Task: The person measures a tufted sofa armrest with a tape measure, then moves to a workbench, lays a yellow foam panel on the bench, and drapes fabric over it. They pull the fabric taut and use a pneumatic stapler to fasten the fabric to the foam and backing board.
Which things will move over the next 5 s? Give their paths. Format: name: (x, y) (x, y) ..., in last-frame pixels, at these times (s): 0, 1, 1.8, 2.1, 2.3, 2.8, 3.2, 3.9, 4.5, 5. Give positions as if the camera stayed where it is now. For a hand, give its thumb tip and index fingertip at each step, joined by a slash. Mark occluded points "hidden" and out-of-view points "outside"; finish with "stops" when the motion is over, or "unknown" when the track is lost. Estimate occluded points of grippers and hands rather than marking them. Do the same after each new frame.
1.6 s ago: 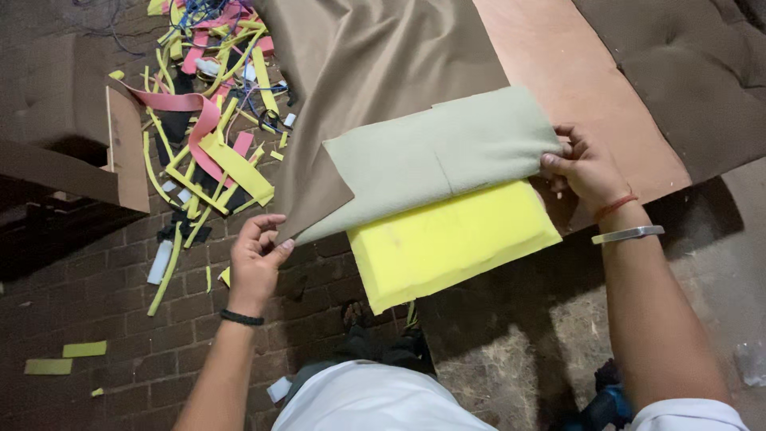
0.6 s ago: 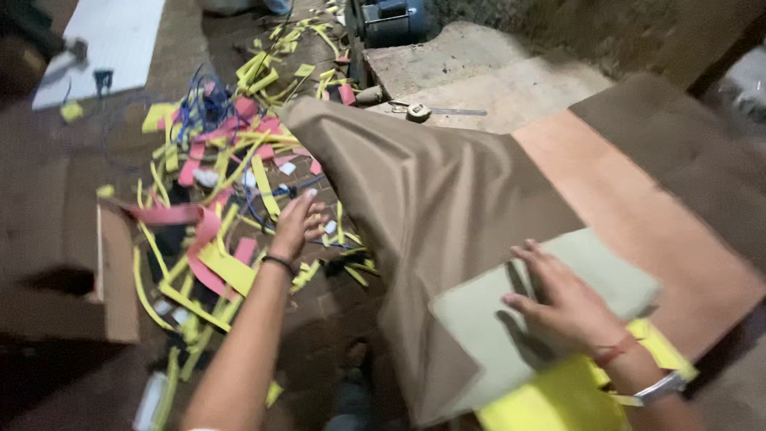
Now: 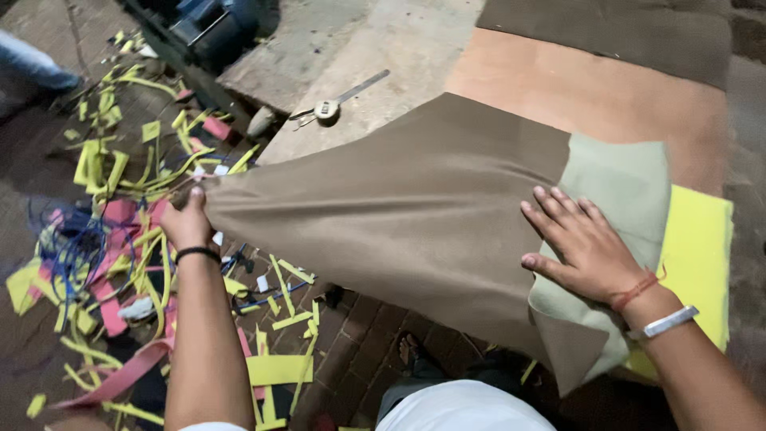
brown fabric with pale green backing: (449, 213) (432, 188) stops
left hand: (200, 184)/(187, 182) (411, 224)/(424, 204) (470, 255)/(475, 217) (504, 265)/(505, 233) (486, 236)/(480, 213) (509, 260)/(507, 226) (538, 299)/(539, 261) (504, 246)/(509, 205) (564, 341)/(583, 308) (552, 308)/(554, 273)
right hand: (524, 260)/(526, 202) (601, 341)/(619, 327) (723, 369)/(730, 366) outside (674, 261)/(669, 259) (549, 99)/(549, 99) (571, 96)/(569, 96) outside (722, 365)/(720, 361) (762, 369)/outside

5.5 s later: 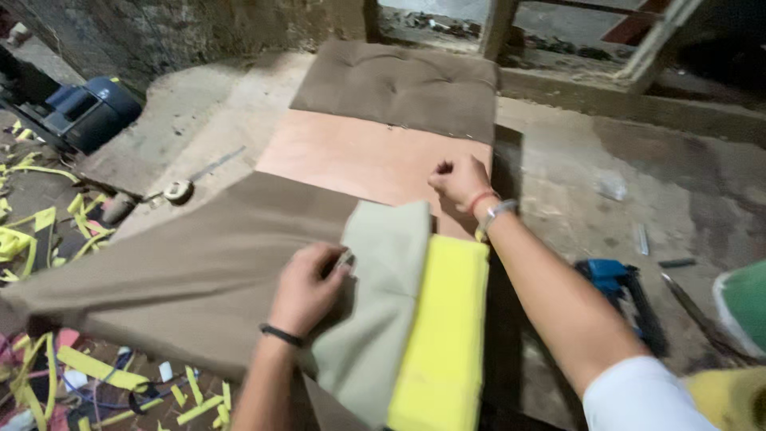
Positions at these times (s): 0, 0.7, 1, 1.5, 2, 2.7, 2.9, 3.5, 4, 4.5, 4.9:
brown fabric with pale green backing: (239, 263) (239, 263) (264, 266) (256, 278) (254, 268) (271, 274) (281, 267) (279, 276) (271, 267) (261, 271) (267, 276)
left hand: (345, 265)/(343, 250) (387, 298)/(386, 285) (363, 306)/(339, 322) (426, 326)/(433, 303) (338, 298)/(328, 291) (369, 327)/(376, 310) (394, 297)/(409, 264) (482, 422)/(447, 353) (342, 317)/(338, 306) (396, 309)/(384, 299) (378, 301)/(368, 296)
right hand: (432, 179)/(434, 180) (455, 180)/(454, 174) (455, 231)/(449, 224) (359, 274)/(343, 279) (379, 228)/(354, 232) (486, 352)/(483, 318) (521, 336)/(514, 324) (436, 290)/(424, 287) (375, 267)/(361, 272) (347, 252)/(322, 261) (356, 258)/(329, 268)

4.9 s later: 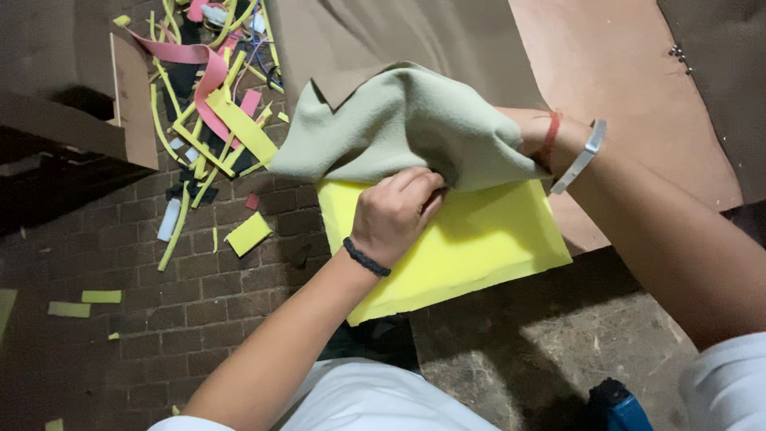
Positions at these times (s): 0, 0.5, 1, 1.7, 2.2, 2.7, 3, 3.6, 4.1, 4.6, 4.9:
brown fabric with pale green backing: (395, 78) (407, 68) (432, 53) (402, 48) (406, 76) (400, 55) (403, 54) (383, 44) (384, 42) (383, 43) (378, 40)
left hand: (441, 198)/(438, 185) (454, 170)/(453, 151) (474, 176)/(473, 169) (459, 190)/(454, 183) (468, 253)/(474, 251) (543, 145)/(528, 143) (512, 234)/(516, 230) (427, 266)/(499, 262) (452, 233)/(469, 233) (448, 248)/(462, 248) (441, 242)/(455, 242)
right hand: (471, 155)/(447, 137) (490, 134)/(474, 128) (530, 98)/(519, 101) (470, 197)/(459, 199) (486, 260)/(477, 258) (478, 249)/(477, 261) (466, 248)/(475, 268) (457, 254)/(471, 253) (470, 250)/(462, 250) (461, 260)/(468, 266) (451, 259)/(458, 265)

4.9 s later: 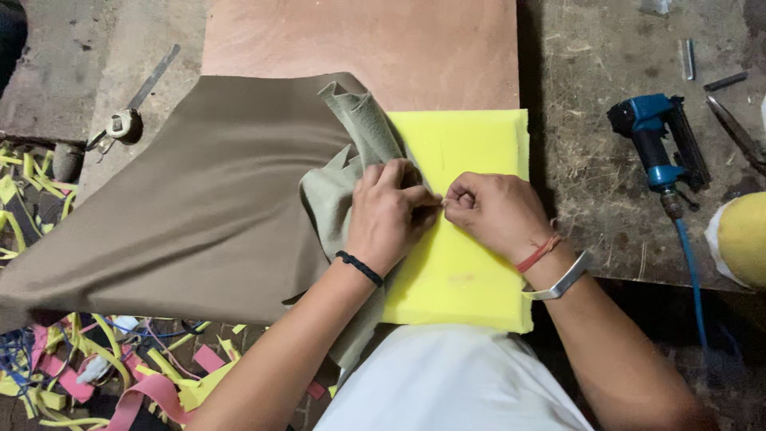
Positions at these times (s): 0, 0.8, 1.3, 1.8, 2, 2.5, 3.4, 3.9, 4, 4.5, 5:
brown fabric with pale green backing: (215, 204) (208, 214) (224, 209) (245, 199) (250, 196) (261, 189) (268, 191) (265, 191) (265, 192) (267, 193) (275, 189)
blue pneumatic stapler: (655, 140) (640, 126) (651, 122) (548, 145) (557, 142) (556, 138) (583, 132) (563, 158) (559, 159) (543, 159) (545, 162)
left hand: (430, 211)/(435, 198) (407, 227)/(411, 214) (436, 209)/(439, 196) (463, 196)/(465, 185) (469, 194)/(476, 183) (483, 179)/(480, 178) (487, 187)/(486, 186) (473, 191)/(475, 190) (473, 190)/(479, 189) (472, 192)/(481, 189) (487, 192)/(491, 184)
right hand: (448, 208)/(455, 203) (595, 144)/(620, 123) (627, 135)/(671, 106) (566, 181)/(568, 161) (571, 177)/(574, 158) (583, 170)/(603, 147) (587, 166)/(609, 157) (581, 190)/(602, 174) (576, 189)/(600, 169) (571, 193)/(596, 165) (594, 189)/(616, 168)

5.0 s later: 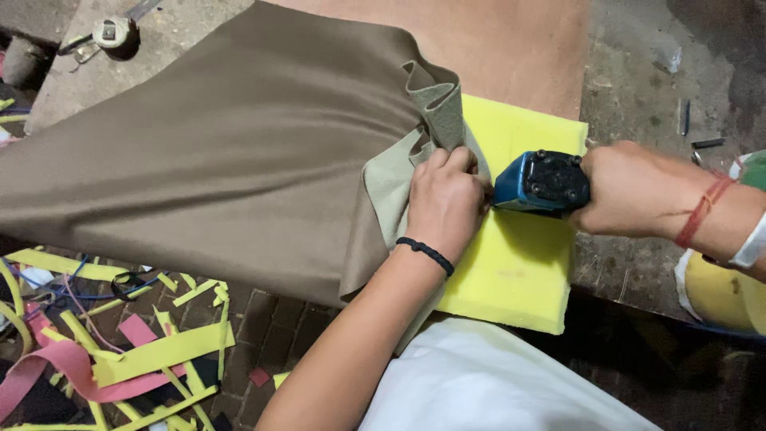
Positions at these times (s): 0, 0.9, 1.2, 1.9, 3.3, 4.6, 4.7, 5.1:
brown fabric with pale green backing: (269, 156) (269, 158) (267, 156) (265, 158) (349, 179) (314, 163) stops
blue pneumatic stapler: (545, 183) (548, 189) (546, 191) (604, 115) (531, 32) stops
left hand: (484, 201)/(490, 195) (470, 192)/(471, 186) (479, 193)/(479, 187) (457, 196)/(460, 186) (491, 331)/(538, 298) (433, 182)/(440, 134) (434, 187)/(439, 136) (447, 187)/(452, 132)
right hand: (581, 217)/(600, 202) (551, 224)/(579, 206) (574, 220)/(590, 208) (578, 151)/(582, 129) (534, 192)/(537, 164) (468, 11)/outside outside outside

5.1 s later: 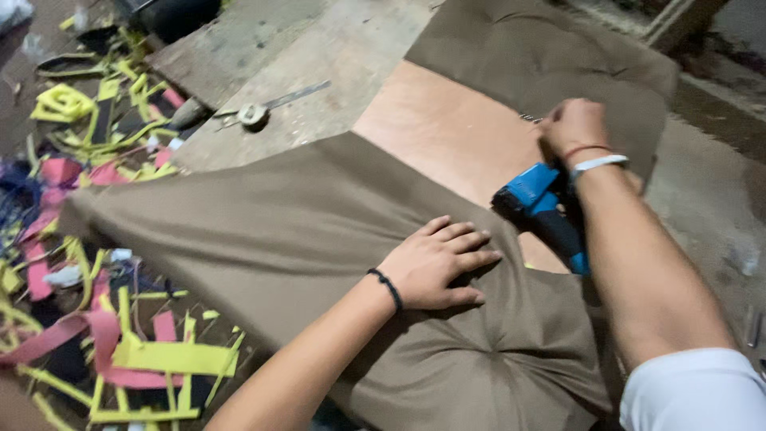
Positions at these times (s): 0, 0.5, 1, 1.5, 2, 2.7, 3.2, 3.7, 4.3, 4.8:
brown fabric with pale green backing: (347, 257) (347, 257) (347, 257) (353, 280) (523, 226) (524, 252) (532, 252) (499, 245) (503, 266) (502, 270)
left hand: (476, 302)/(496, 252) (414, 294)/(428, 252) (293, 298)/(299, 311) (287, 216)/(287, 236) outside/(556, 421) (444, 241)/(448, 227) (452, 237)/(454, 228) (425, 239)/(431, 232) (411, 254)/(417, 242) (397, 255)/(399, 247)
right hand: (547, 116)/(554, 112) (448, 249)/(444, 245) (443, 241)/(449, 238) (436, 237)/(437, 234) (506, 251)/(495, 247) (520, 251)/(508, 246) (532, 243)/(518, 238) (473, 307)/(481, 231) (427, 256)/(429, 250) (417, 250)/(420, 245)

